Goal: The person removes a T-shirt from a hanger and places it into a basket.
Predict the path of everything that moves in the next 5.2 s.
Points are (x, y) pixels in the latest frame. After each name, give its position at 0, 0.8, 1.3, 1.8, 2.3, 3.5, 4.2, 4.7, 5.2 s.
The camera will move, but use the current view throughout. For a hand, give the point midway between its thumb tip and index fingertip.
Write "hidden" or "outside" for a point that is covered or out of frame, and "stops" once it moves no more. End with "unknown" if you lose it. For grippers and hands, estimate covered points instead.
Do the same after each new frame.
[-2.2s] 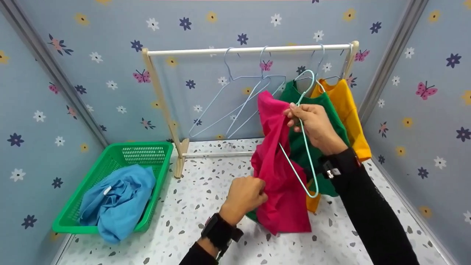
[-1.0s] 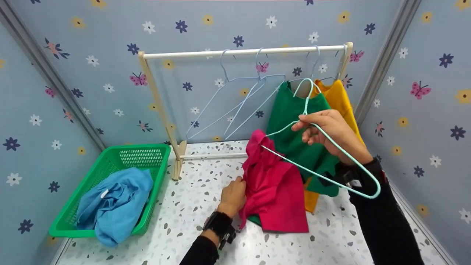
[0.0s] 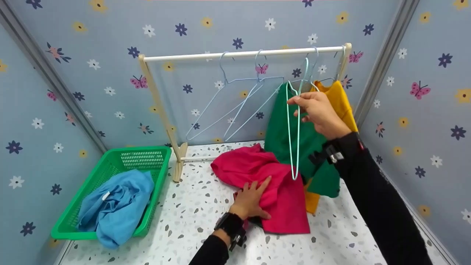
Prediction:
pink T-shirt: (265, 184) (264, 187) (263, 192) (261, 193) (262, 194) (125, 181) (115, 196) (114, 195) (111, 196)
green T-shirt: (298, 141) (298, 141) (298, 141) (298, 141) (298, 141) (298, 141) (298, 141) (286, 152) (283, 151)
mint green hanger: (295, 121) (276, 104) (284, 108) (286, 108) (284, 108) (274, 105) stops
light blue hanger: (315, 65) (315, 65) (315, 65) (315, 65) (315, 65) (315, 65) (305, 81) stops
left hand: (265, 193) (251, 189) (251, 175) (276, 187) (261, 186) (100, 166) (136, 185) (137, 184) (151, 168)
right hand: (287, 96) (270, 81) (278, 86) (280, 89) (279, 90) (291, 87) (306, 67) (307, 83) (304, 87)

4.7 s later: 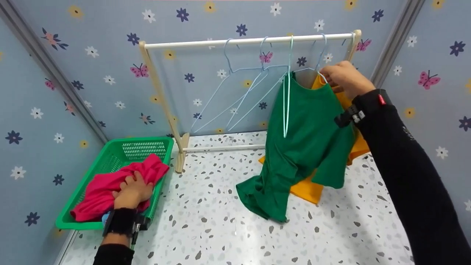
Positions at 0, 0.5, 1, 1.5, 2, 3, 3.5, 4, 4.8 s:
green T-shirt: (302, 144) (298, 142) (293, 144) (293, 144) (293, 141) (290, 137) (288, 137) (289, 147) (287, 160)
light blue hanger: (315, 71) (312, 70) (309, 72) (312, 70) (314, 68) (308, 93) (301, 105) (305, 114) (308, 140)
left hand: (140, 174) (154, 158) (197, 153) (228, 159) (240, 163) (287, 142) (293, 143) (295, 169) (266, 170)
right hand: (314, 71) (310, 76) (302, 76) (303, 72) (306, 72) (299, 100) (292, 113) (298, 108) (303, 116)

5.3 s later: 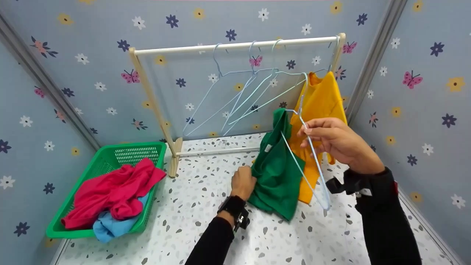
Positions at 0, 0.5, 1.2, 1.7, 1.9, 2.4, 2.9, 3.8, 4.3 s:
green T-shirt: (278, 171) (274, 175) (276, 175) (275, 173) (276, 173) (270, 171) (252, 163) (113, 169) (122, 176)
light blue hanger: (306, 147) (313, 154) (313, 125) (303, 101) (299, 97) (294, 100) (295, 100) (290, 92) (290, 92)
left hand: (246, 174) (241, 168) (260, 176) (274, 177) (272, 181) (260, 172) (234, 167) (86, 176) (99, 173)
right hand: (299, 128) (306, 133) (310, 114) (298, 81) (292, 76) (288, 80) (289, 82) (311, 72) (321, 67)

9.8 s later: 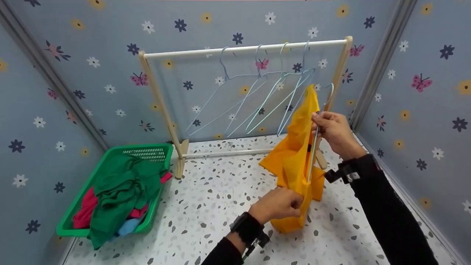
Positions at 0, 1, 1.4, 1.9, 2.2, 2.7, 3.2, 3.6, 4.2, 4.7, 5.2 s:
yellow T-shirt: (296, 162) (297, 169) (298, 173) (295, 179) (293, 181) (293, 181) (294, 178) (294, 177) (293, 179) (295, 189) (290, 202)
light blue hanger: (315, 140) (321, 158) (329, 164) (337, 176) (353, 167) (360, 153) (335, 110) (326, 98) (329, 98) (316, 92) (316, 92)
left hand: (290, 207) (275, 184) (295, 180) (281, 186) (275, 191) (271, 187) (298, 189) (296, 187) (291, 191) (286, 200) (282, 206)
right hand: (308, 115) (313, 126) (314, 132) (313, 139) (325, 133) (344, 116) (328, 86) (320, 70) (318, 74) (325, 85) (326, 104)

